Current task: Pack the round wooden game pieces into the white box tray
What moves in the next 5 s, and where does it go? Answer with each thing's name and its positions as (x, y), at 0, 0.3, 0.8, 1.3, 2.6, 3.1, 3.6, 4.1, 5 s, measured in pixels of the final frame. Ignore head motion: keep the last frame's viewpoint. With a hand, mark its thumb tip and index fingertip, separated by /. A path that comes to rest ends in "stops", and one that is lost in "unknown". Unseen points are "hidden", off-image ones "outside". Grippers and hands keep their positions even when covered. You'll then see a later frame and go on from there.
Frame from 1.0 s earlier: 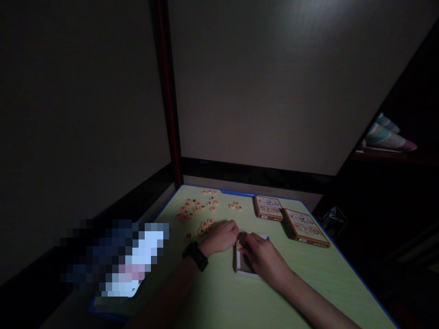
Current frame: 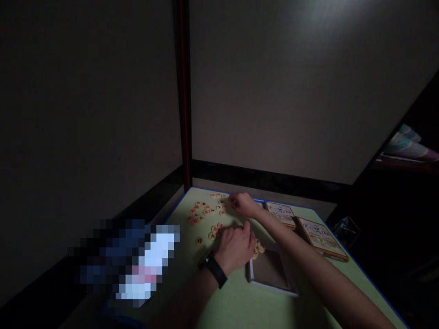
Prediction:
round wooden game piece: hidden hidden hidden hidden (267, 238) (272, 248) (265, 266) (265, 264) (260, 258)
round wooden game piece: hidden hidden hidden hidden (262, 230) (255, 227) stops
left hand: (251, 234)/(247, 231) (247, 237)/(244, 238) (247, 247)/(247, 248) (252, 243)/(254, 242) (266, 232)/(264, 235) (260, 231)/(256, 221) (259, 227)/(254, 221) (259, 227)/(254, 225) (255, 225)/(255, 220)
right hand: (234, 207)/(229, 205) (221, 206)/(217, 204) (205, 203)/(202, 203) (204, 207)/(203, 206) (268, 244)/(262, 230) (280, 252)/(267, 250) (271, 270)/(269, 267) (267, 273)/(268, 265) (258, 263)/(263, 257)

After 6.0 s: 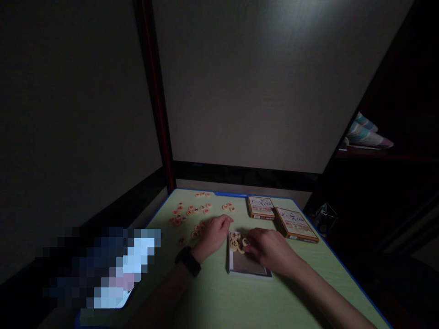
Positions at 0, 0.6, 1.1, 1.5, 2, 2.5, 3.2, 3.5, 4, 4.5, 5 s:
round wooden game piece: (196, 209) (196, 209) (196, 209) (196, 209) hidden hidden hidden hidden hidden (241, 231) (241, 236)
round wooden game piece: (202, 207) (202, 207) (202, 207) (202, 207) (202, 207) (202, 207) (215, 210) (221, 211) (233, 213) (246, 227) hidden
left hand: (229, 219)/(234, 225) (229, 229)/(232, 238) (229, 228)/(232, 239) (229, 228)/(232, 239) (189, 199)/(195, 200) (195, 212)/(195, 211) (200, 207)/(204, 208) (198, 210)/(204, 212) (232, 217)/(231, 214) (246, 236)/(244, 227) (249, 244)/(240, 239)
right hand: (248, 247)/(248, 243) (239, 252)/(246, 247) (242, 249)/(246, 246) (244, 251)/(245, 246) (252, 228)/(256, 230) (253, 224)/(254, 227) (255, 224)/(254, 226) (254, 224)/(254, 227) (252, 219)/(252, 220) (248, 224)/(243, 221) (245, 232)/(247, 238)

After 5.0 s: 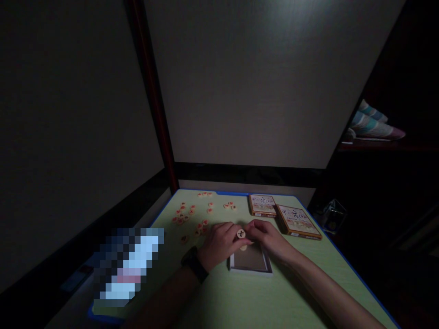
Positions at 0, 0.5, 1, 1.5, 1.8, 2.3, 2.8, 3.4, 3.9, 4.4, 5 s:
round wooden game piece: (241, 234) (244, 248) (234, 257) (235, 256) (234, 254) (235, 254) (235, 254) (235, 254) (235, 254) hidden hidden
round wooden game piece: hidden hidden hidden hidden hidden (247, 265) (255, 264) (246, 252) (240, 248) (237, 252) (235, 251)
left hand: (249, 241)/(240, 237) (223, 231)/(231, 223) (225, 236)/(231, 236) (228, 237)/(230, 238) (227, 236)/(229, 238) (227, 235)/(228, 238) (228, 235)/(229, 238) (227, 235)/(231, 235) (226, 235)/(230, 235) stops
right hand: (244, 230)/(247, 236) (245, 249)/(249, 252) (238, 255)/(239, 258) (238, 258)/(238, 255) (239, 261)/(241, 258) (249, 257)/(244, 261) (265, 266)/(249, 272) (251, 258)/(243, 258) (239, 254)/(233, 253) (240, 260)/(234, 254) (243, 261)/(232, 251)

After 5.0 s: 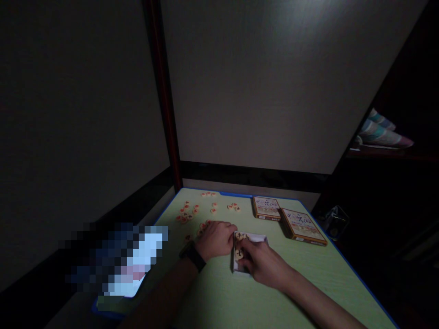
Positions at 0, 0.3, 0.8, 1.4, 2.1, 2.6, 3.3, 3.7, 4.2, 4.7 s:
left hand: (230, 237)/(233, 239) (230, 237)/(233, 239) (230, 236)/(233, 237) (192, 206)/(191, 207) (194, 218)/(194, 216) (193, 216)/(194, 213) (188, 217)/(193, 214) (191, 213)/(195, 212) (195, 219)/(198, 218) (210, 210)/(214, 208)
right hand: (247, 263)/(236, 253) (247, 262)/(236, 251) (250, 263)/(238, 254) (255, 226)/(257, 229) (255, 228)/(255, 230) (255, 227)/(255, 231) (255, 228)/(255, 231) (255, 229)/(255, 233) (255, 229)/(255, 232) (257, 223)/(258, 227)

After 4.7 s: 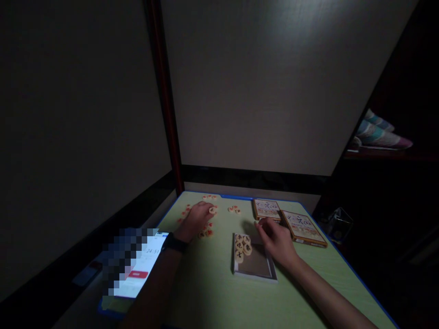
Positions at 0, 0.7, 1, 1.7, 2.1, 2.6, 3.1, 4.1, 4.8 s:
round wooden game piece: hidden (249, 229) (250, 230) (257, 239) (248, 258) (247, 261) (247, 260) hidden hidden
round wooden game piece: (211, 210) hidden hidden (238, 221) (236, 223) (237, 223) (240, 224) (249, 260) (247, 259)
left hand: (211, 213)/(215, 210) (248, 235)/(253, 231) (250, 234)/(255, 229) (238, 224)/(243, 219) (236, 224)/(242, 219) (237, 225)/(242, 221) (242, 228)/(245, 222) (235, 232)/(243, 230) (234, 231)/(243, 229)
right hand: (256, 225)/(258, 229) (248, 229)/(251, 229) (249, 230)/(248, 228) (254, 242)/(256, 242) (257, 262)/(252, 257) (256, 265)/(252, 261) (250, 235)/(251, 240) (251, 262)/(254, 266) (254, 268)/(255, 270)

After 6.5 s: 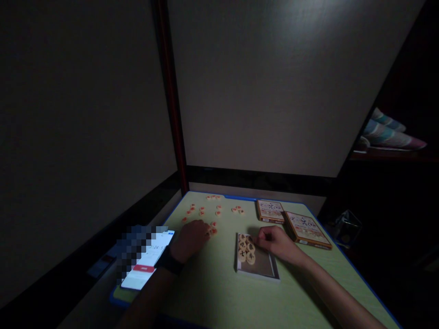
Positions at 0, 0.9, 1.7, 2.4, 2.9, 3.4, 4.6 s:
round wooden game piece: hidden hidden (230, 211) (253, 228) (252, 228) (252, 229) (252, 233)
left hand: (207, 234)/(207, 235) (194, 202)/(192, 202) (233, 208)/(233, 208) (252, 234)/(257, 227) (251, 233)/(256, 224) (253, 232)/(257, 229) (258, 240)/(251, 235)
right hand: (253, 240)/(264, 246) (253, 236)/(263, 244) (256, 224)/(257, 228) (253, 229)/(251, 228) (254, 228)/(253, 227) (254, 229)/(252, 229) (257, 229)/(256, 230)

